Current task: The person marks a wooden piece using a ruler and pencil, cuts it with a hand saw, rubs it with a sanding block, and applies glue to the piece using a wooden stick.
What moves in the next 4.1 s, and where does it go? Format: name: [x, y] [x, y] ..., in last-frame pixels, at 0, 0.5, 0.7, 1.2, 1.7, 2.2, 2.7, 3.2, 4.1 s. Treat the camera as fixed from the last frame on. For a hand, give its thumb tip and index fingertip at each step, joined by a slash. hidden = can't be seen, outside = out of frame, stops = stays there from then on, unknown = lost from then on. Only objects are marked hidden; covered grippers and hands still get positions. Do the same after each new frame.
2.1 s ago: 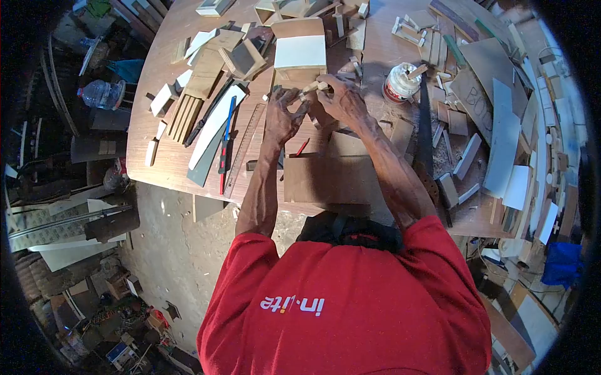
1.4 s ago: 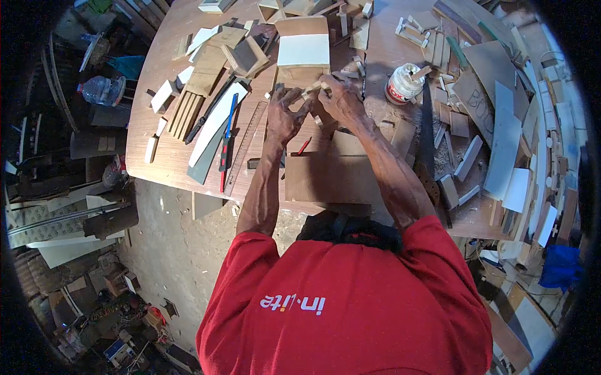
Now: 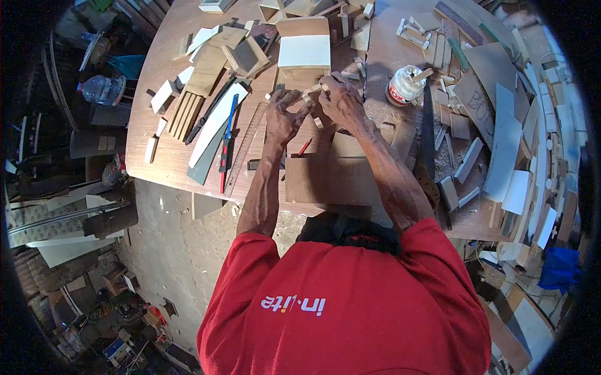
right hand: [324, 92]/[325, 81] [324, 93]/[325, 77] [324, 93]/[325, 78] [325, 96]/[326, 83] [326, 92]/[326, 76] [343, 98]/[337, 84] [334, 93]/[332, 85] [330, 92]/[331, 87] [331, 97]/[334, 95]

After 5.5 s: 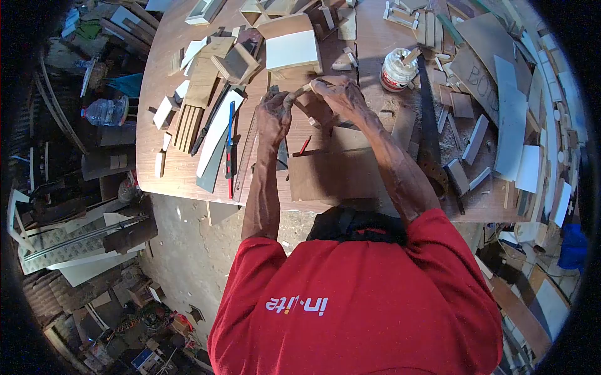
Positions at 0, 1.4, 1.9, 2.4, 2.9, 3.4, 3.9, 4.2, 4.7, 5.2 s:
small flat wooden strip: [302, 91] [318, 59] [303, 79] [305, 91] [305, 93] [315, 85] [316, 98] stops
left hand: [291, 95]/[290, 96] [287, 83]/[278, 73] [302, 104]/[295, 96] [302, 102]/[295, 96] [303, 103]/[298, 95] [303, 104]/[298, 98] [302, 110]/[304, 100] stops
right hand: [315, 83]/[320, 86] [317, 51]/[314, 51] [311, 74]/[309, 69] [315, 78]/[306, 78] [312, 84]/[310, 84] [318, 86]/[313, 79] [326, 96]/[314, 82] [325, 99]/[312, 83] [326, 100]/[317, 82] [325, 100]/[318, 80]

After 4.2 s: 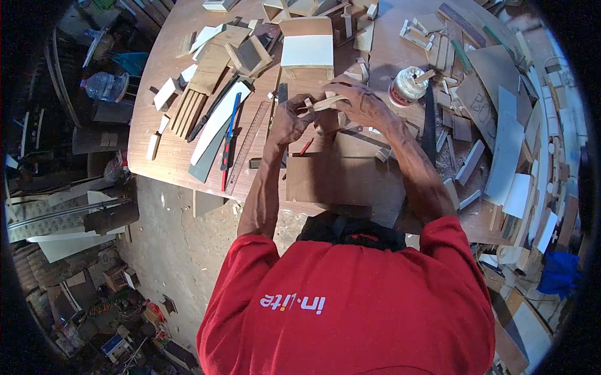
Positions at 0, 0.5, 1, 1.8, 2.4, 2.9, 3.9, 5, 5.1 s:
small flat wooden strip: [326, 103] [328, 103] [329, 104] [349, 136] [330, 151] [289, 132] [275, 129] [307, 141] [308, 138]
red pencil: [306, 147] [306, 147] [306, 147] [306, 147] [306, 147] [306, 147] [304, 145] [362, 122] [363, 119]
left hand: [316, 114]/[315, 102] [315, 114]/[313, 101] [311, 112]/[314, 101] [347, 146]/[350, 138] [333, 165]/[329, 155] [296, 144]/[292, 148] [292, 130]/[293, 131] [311, 144]/[319, 145] [315, 142]/[321, 140]
right hand: [337, 104]/[327, 87] [337, 106]/[331, 86] [336, 105]/[333, 85] [363, 143]/[361, 141] [395, 188]/[398, 185] [400, 174]/[402, 174] [345, 173]/[350, 161] [352, 132]/[353, 138] [351, 131]/[351, 135]

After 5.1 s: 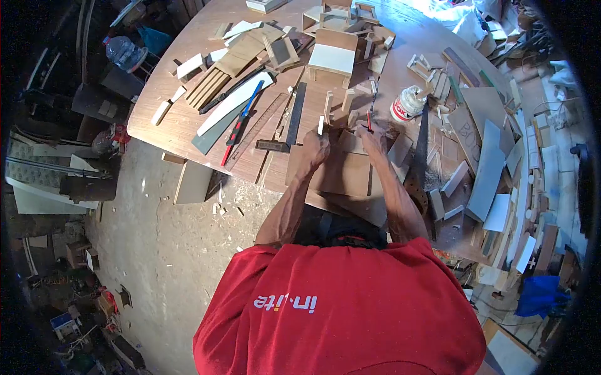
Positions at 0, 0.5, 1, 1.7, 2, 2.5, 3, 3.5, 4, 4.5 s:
small flat wooden strip: [321, 126] [328, 117] [343, 133] [344, 120] [344, 120] [336, 111] [316, 118] [314, 117] stops
left hand: [327, 129]/[332, 130] [331, 127]/[320, 123] [339, 141]/[333, 121] [327, 127]/[326, 120] [326, 127]/[327, 120] [324, 123]/[321, 117] [332, 121]/[325, 113] [332, 119]/[329, 114] [331, 119]/[329, 115] [326, 122]/[326, 117]
right hand: [359, 127]/[357, 133] [365, 123]/[365, 125] [356, 130]/[352, 134] [359, 124]/[362, 117] [361, 123]/[364, 120] [360, 121]/[363, 118] [354, 115]/[361, 116] [359, 119]/[361, 121] [357, 119]/[359, 119] [358, 118]/[362, 115]

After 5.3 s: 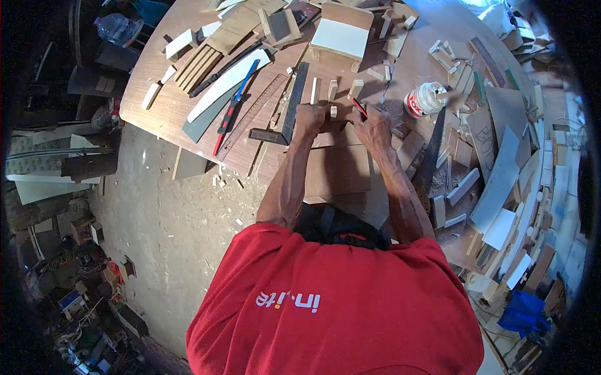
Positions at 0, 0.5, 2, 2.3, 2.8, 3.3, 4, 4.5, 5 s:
small flat wooden strip: [314, 93] [315, 93] [309, 110] [319, 109] [322, 108] [311, 102] [304, 109] [299, 110] [305, 109]
red pencil: [360, 108] [360, 107] [376, 104] [376, 104] [378, 109] [379, 105] [369, 118] [354, 126] [363, 121]
left hand: [331, 108]/[322, 113] [328, 107]/[323, 113] [327, 115]/[322, 116] [329, 117]/[326, 108] [336, 118]/[335, 114] [333, 110]/[334, 115] [326, 108]/[331, 115] [320, 107]/[331, 109] [329, 112]/[335, 115]
right hand: [356, 111]/[363, 115] [357, 111]/[363, 113] [364, 108]/[362, 117] [364, 108]/[361, 115] [364, 115]/[365, 108] [368, 114]/[366, 106] [354, 124]/[358, 109] [347, 130]/[352, 114] [353, 126]/[358, 113]

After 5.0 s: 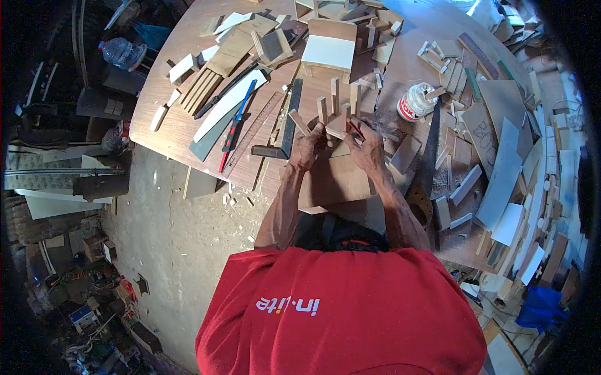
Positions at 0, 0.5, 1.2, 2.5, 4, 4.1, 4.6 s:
small flat wooden strip: [300, 123] [309, 124] [311, 122] [345, 135] [338, 104] stops
red pencil: [355, 129] [364, 124] [368, 118] [378, 128] [382, 120] [381, 142] [395, 112]
left hand: [322, 124]/[329, 126] [330, 126]/[331, 120] [330, 124]/[332, 120] [339, 147]/[333, 135] [325, 115]/[325, 110] stops
right hand: [345, 135]/[349, 122] [354, 128]/[360, 126] [360, 123]/[361, 117] [358, 133]/[357, 134] [385, 118]/[376, 110] [384, 120]/[374, 111] [388, 106]/[377, 103]

